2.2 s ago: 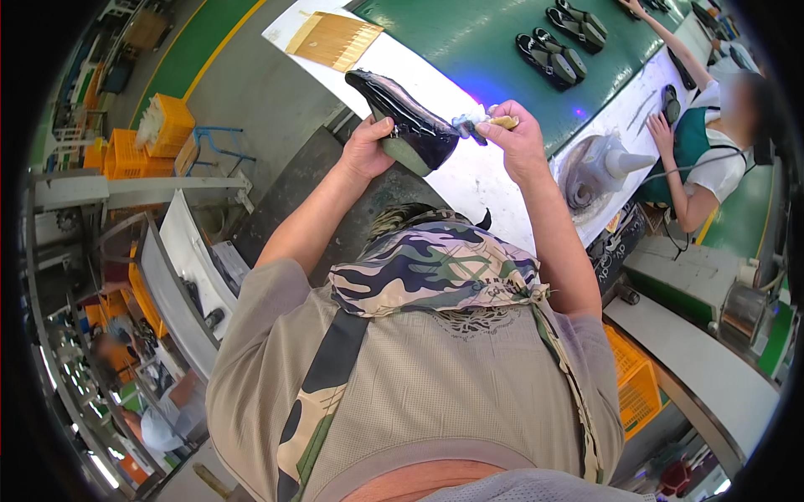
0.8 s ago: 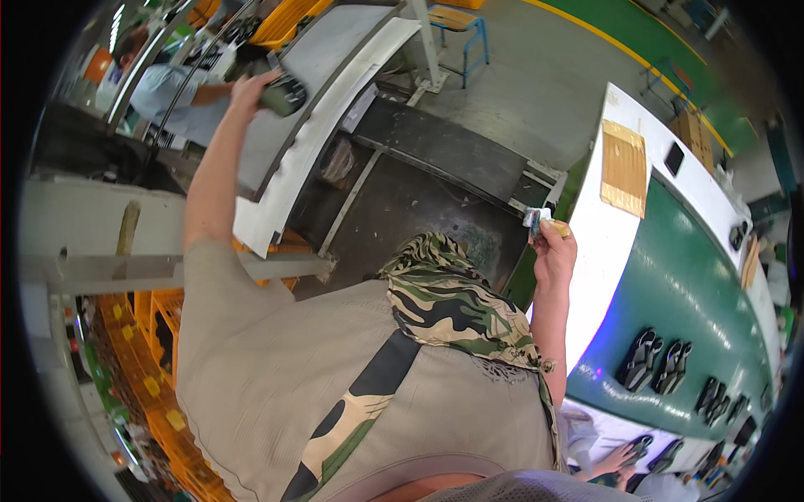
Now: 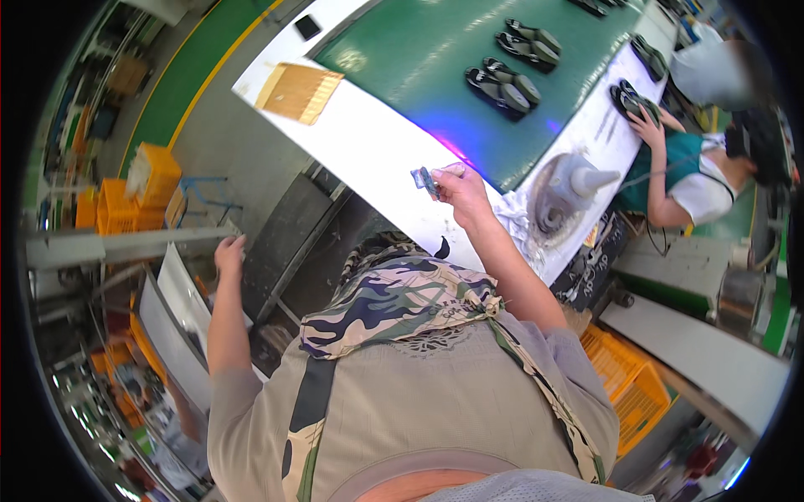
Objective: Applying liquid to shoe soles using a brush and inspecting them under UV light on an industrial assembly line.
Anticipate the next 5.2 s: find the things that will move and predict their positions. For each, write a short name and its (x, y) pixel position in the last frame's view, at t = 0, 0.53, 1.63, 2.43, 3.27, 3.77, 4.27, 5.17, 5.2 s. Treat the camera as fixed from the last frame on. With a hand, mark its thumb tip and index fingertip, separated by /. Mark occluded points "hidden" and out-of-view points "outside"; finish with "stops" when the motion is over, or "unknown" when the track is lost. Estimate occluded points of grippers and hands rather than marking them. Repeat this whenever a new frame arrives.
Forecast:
small brush with cloth-wrapped head: (430, 181) (525, 218) (543, 180) (472, 93) (482, 93) (459, 110) (447, 143) (450, 191) (449, 191)
glossy black wedge shoe: (496, 94) (496, 94) (459, 85) (404, 129) (425, 130) (416, 134) (411, 133) (398, 179) (397, 181)
left hand: (246, 234)/(240, 235) (483, 96)/(469, 109) (457, 107)/(473, 81) (417, 109)/(424, 82) (407, 156)/(423, 127) (406, 154)/(426, 133) (409, 134)/(423, 128) (384, 160)/(407, 164) (381, 162)/(405, 164)
right hand: (437, 174)/(444, 175) (530, 215)/(535, 221) (547, 178)/(550, 183) (471, 95)/(479, 90) (477, 99)/(495, 99) (459, 116)/(477, 114) (445, 151)/(461, 144) (451, 198)/(468, 192) (450, 197)/(467, 191)

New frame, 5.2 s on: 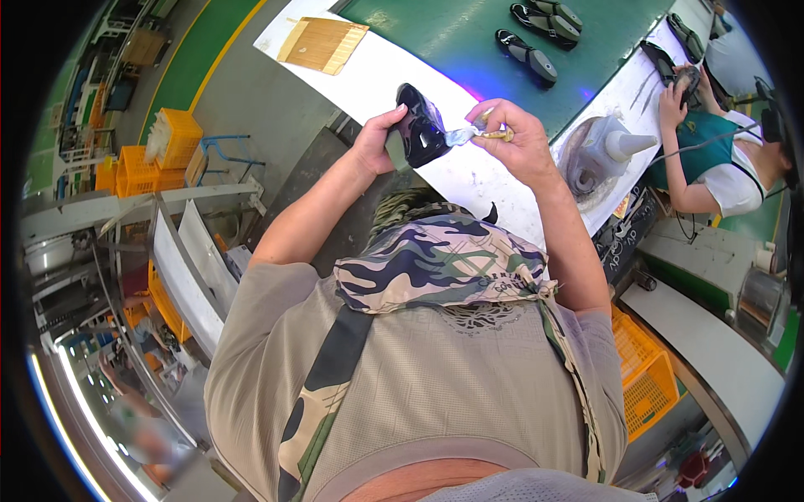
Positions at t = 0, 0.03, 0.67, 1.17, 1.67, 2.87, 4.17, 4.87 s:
small brush with cloth-wrapped head: (475, 134) (474, 135) (435, 122) (420, 125) (449, 127) (584, 186) (588, 204) (573, 87)
glossy black wedge shoe: (418, 127) (417, 129) (375, 135) (179, 263) (218, 364) hidden hidden hidden
glossy black wedge shoe: (526, 58) (526, 58) (526, 58) (526, 58) (526, 58) (526, 58) (507, 61) (480, 111)
left hand: (403, 105)/(428, 110) (400, 107)/(426, 110) (351, 127)/(377, 113) (167, 265)/(171, 256) (204, 351)/(194, 348) (530, 61)/(517, 75) (512, 88)/(522, 60) (493, 98)/(504, 73)
right hand: (476, 141)/(493, 135) (475, 141)/(492, 135) (437, 126)/(453, 119) (422, 127)/(431, 116) (450, 127)/(457, 119) (587, 192)/(588, 191) (587, 207)/(592, 213) (570, 88)/(585, 90)

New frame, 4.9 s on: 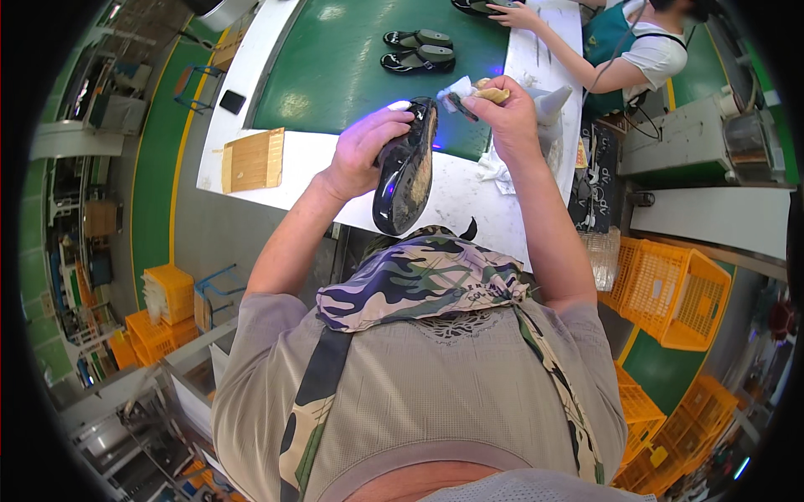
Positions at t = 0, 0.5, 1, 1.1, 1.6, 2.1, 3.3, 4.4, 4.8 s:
small brush with cloth-wrapped head: (470, 97) (411, 125) (390, 135) (385, 131) (330, 163) (284, 226) (289, 245) (397, 171) (484, 158)
glossy black wedge shoe: (406, 167) (380, 183) (373, 182) (371, 190) (334, 230) (277, 255) (243, 301) hidden hidden
left hand: (410, 150)/(405, 127) (377, 169)/(371, 144) (370, 206)/(361, 169) (373, 222)/(362, 186) (345, 250)/(340, 214) (272, 257)/(282, 236) (264, 298)/(237, 294) (194, 356)/(188, 362) (372, 107)/(375, 128)
right hand: (468, 100)/(482, 92) (414, 129)/(422, 116) (392, 141)/(403, 124) (388, 140)/(395, 125) (334, 169)/(342, 154) (289, 228)/(290, 213) (287, 244)/(287, 237) (401, 163)/(404, 161) (483, 156)/(490, 158)

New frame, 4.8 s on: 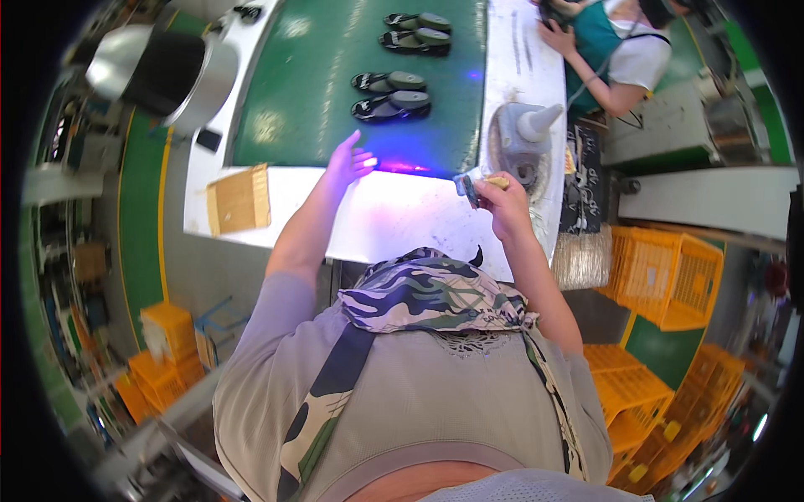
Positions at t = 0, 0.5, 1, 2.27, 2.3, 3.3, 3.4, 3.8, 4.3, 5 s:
small brush with cloth-wrapped head: (477, 184) (513, 224) (497, 169) (385, 140) (386, 141) (373, 162) (374, 173) (385, 207) (422, 203) (400, 205)
glossy black wedge shoe: (391, 108) (391, 111) (341, 110) (343, 198) (346, 196) (338, 228) (335, 229) (335, 234) (349, 236) (300, 291)
left hand: (353, 134)/(358, 154) (408, 109)/(408, 113) (354, 129)/(360, 98) (358, 176)/(345, 147) (358, 176)/(347, 147) (358, 226)/(363, 186) (355, 224)/(361, 188) (345, 214)/(355, 191) (343, 212)/(349, 193) (347, 248)/(324, 226)
right hand: (476, 184)/(483, 183) (519, 222)/(524, 224) (499, 168)/(506, 169) (385, 147)/(394, 133) (386, 147)/(396, 133) (379, 166)/(390, 157) (378, 177)/(388, 166) (391, 211)/(399, 197) (424, 210)/(435, 197) (401, 203)/(403, 193)

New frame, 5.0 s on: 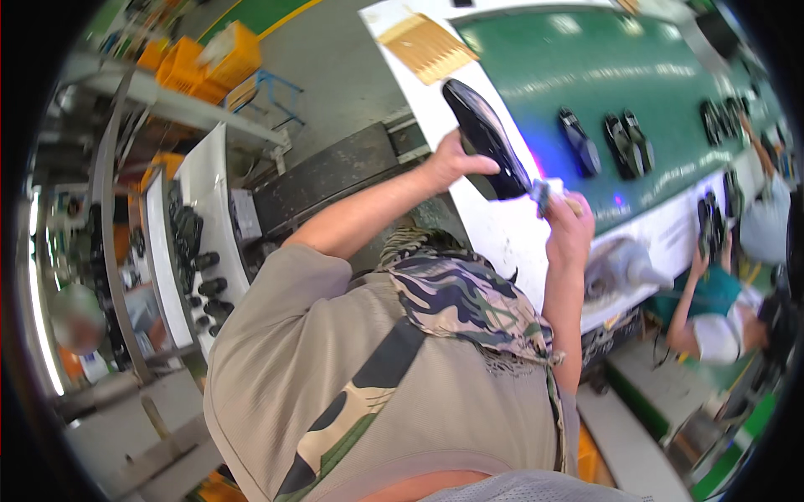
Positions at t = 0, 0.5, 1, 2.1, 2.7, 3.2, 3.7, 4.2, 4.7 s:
small brush with cloth-wrapped head: (549, 196) (469, 163) (377, 136) (577, 287) (566, 314) (641, 202) (619, 159) (627, 185) (637, 178)
glossy black wedge shoe: (486, 141) (287, 140) (91, 128) hidden hidden hidden hidden hidden hidden
glossy black wedge shoe: (579, 142) (579, 142) (579, 142) (579, 142) (597, 130) (579, 130) (561, 160) (570, 171) (556, 182)
left hand: (493, 167)/(496, 137) (297, 145)/(291, 127) (81, 106)/(76, 112) (552, 137)/(529, 141) (591, 126)/(595, 131) (580, 148)/(599, 129) (569, 146)/(592, 133) (552, 165)/(584, 151) (531, 203)/(556, 180)
right hand: (552, 196)/(559, 194) (476, 160)/(480, 158) (381, 134)/(387, 130) (582, 289)/(582, 293) (571, 316)/(570, 320) (639, 205)/(647, 210) (617, 160)/(625, 164) (626, 186)/(636, 191) (630, 183)/(643, 192)

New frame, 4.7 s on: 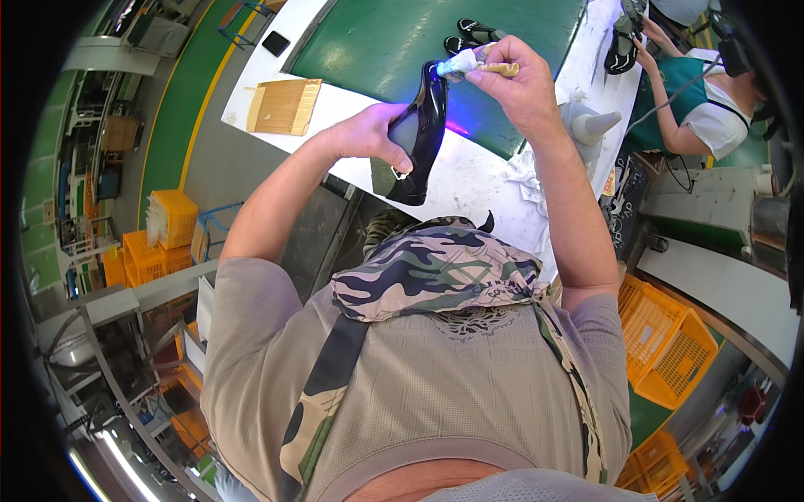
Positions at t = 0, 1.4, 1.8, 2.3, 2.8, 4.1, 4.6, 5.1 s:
small brush with cloth-wrapped head: (472, 65) (405, 155) (349, 179) (306, 217) (340, 202) (558, 214) (554, 168) (478, 65)
glossy black wedge shoe: (416, 136) (316, 180) (270, 229) (214, 360) (283, 445) hidden hidden hidden
glossy black wedge shoe: (460, 45) (460, 45) (460, 45) (460, 45) (460, 45) (471, 73) (437, 32) (360, 102)
left hand: (410, 171)/(424, 130) (325, 182)/(325, 160) (309, 232)/(277, 212) (221, 349)/(224, 343) (269, 450)/(273, 453) (487, 80)/(484, 90) (433, 70)/(451, 50) (401, 101)/(393, 70)
right hand: (471, 75)/(490, 70) (403, 157)/(412, 145) (343, 179)/(348, 170) (304, 215)/(308, 209) (337, 204)/(339, 198) (561, 213)/(562, 216) (557, 162)/(558, 166) (477, 68)/(491, 68)

